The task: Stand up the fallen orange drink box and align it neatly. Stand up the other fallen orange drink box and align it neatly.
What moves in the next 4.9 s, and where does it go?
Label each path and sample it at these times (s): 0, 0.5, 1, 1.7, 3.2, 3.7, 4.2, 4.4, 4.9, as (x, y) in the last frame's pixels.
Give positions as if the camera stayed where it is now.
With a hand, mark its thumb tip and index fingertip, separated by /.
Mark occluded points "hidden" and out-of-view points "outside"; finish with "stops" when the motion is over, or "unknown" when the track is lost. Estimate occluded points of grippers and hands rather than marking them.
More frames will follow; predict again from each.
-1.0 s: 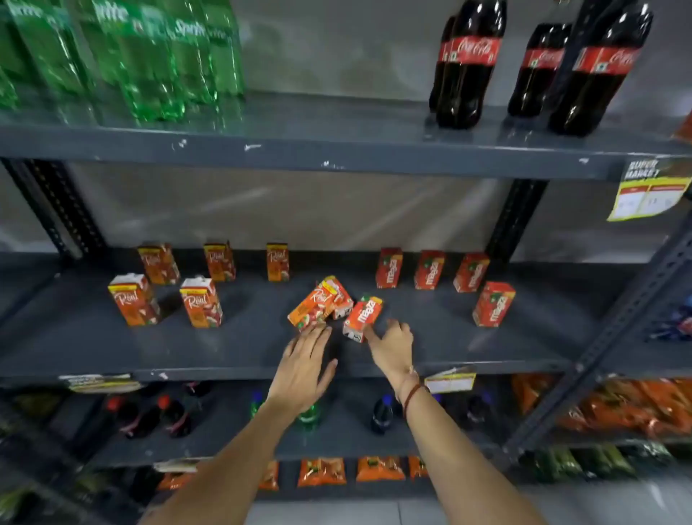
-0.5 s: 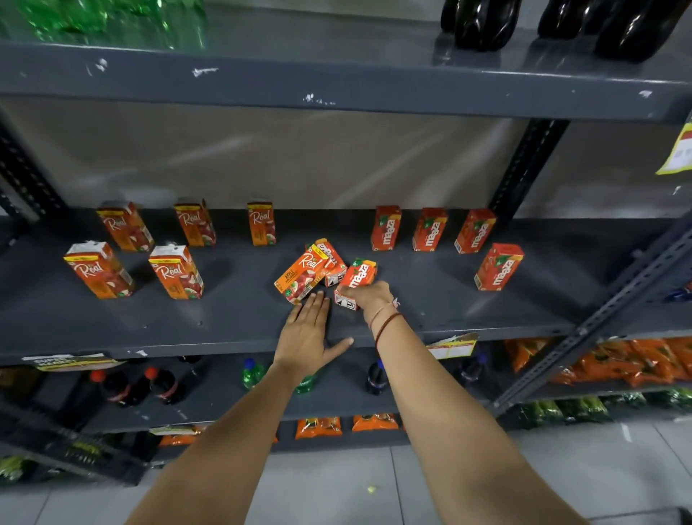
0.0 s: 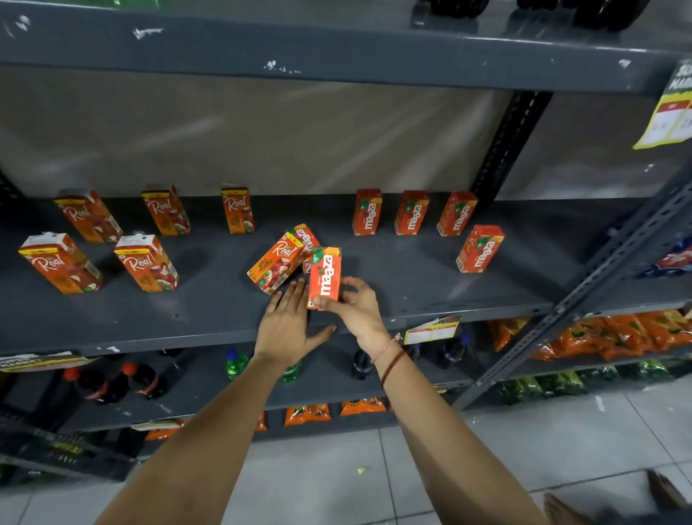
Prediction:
orange Maaza drink box: (324, 277) (328, 277) (418, 251) (432, 252) stops
orange Maaza drink box: (307, 242) (307, 242) (307, 242) (307, 242) (330, 238) (334, 248) (368, 240) (367, 249) (378, 251)
right hand: (313, 304)/(335, 284) (316, 307)/(329, 290) (396, 280)/(416, 254) (434, 273)/(446, 267) (310, 267)/(324, 256) (317, 279)/(330, 269) (354, 270)/(368, 256) (360, 273)/(373, 257) (367, 273)/(379, 259)

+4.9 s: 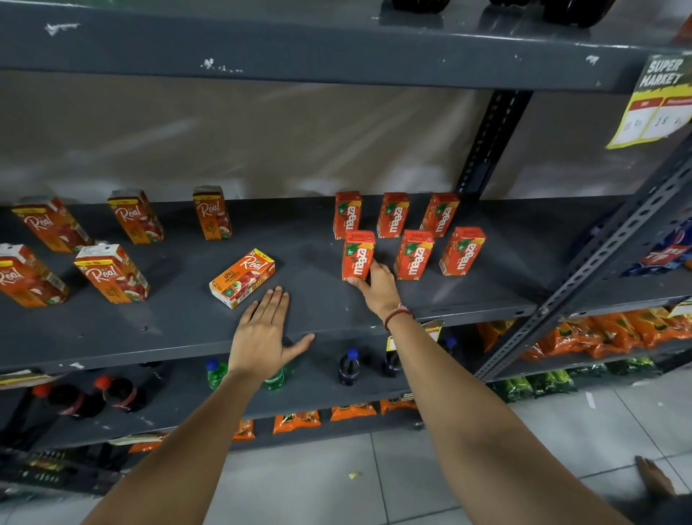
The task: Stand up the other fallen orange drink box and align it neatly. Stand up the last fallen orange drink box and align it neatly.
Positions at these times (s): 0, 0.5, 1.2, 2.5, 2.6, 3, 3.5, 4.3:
orange Real juice box: (242, 277) (242, 277) (241, 272) (226, 286) (209, 275) (204, 268) stops
left hand: (311, 330)/(281, 300) (279, 336)/(269, 312) (189, 326)/(177, 311) (201, 335)/(193, 319) (189, 327)/(180, 311) (187, 328)/(178, 313) (218, 325)/(217, 301) (368, 275)/(344, 270)
right hand: (348, 278)/(360, 263) (335, 292)/(345, 281) (211, 275)/(254, 279) (210, 310)/(233, 283) (199, 297)/(221, 269) (198, 297)/(215, 271) (259, 288)/(268, 270) (393, 273)/(413, 264)

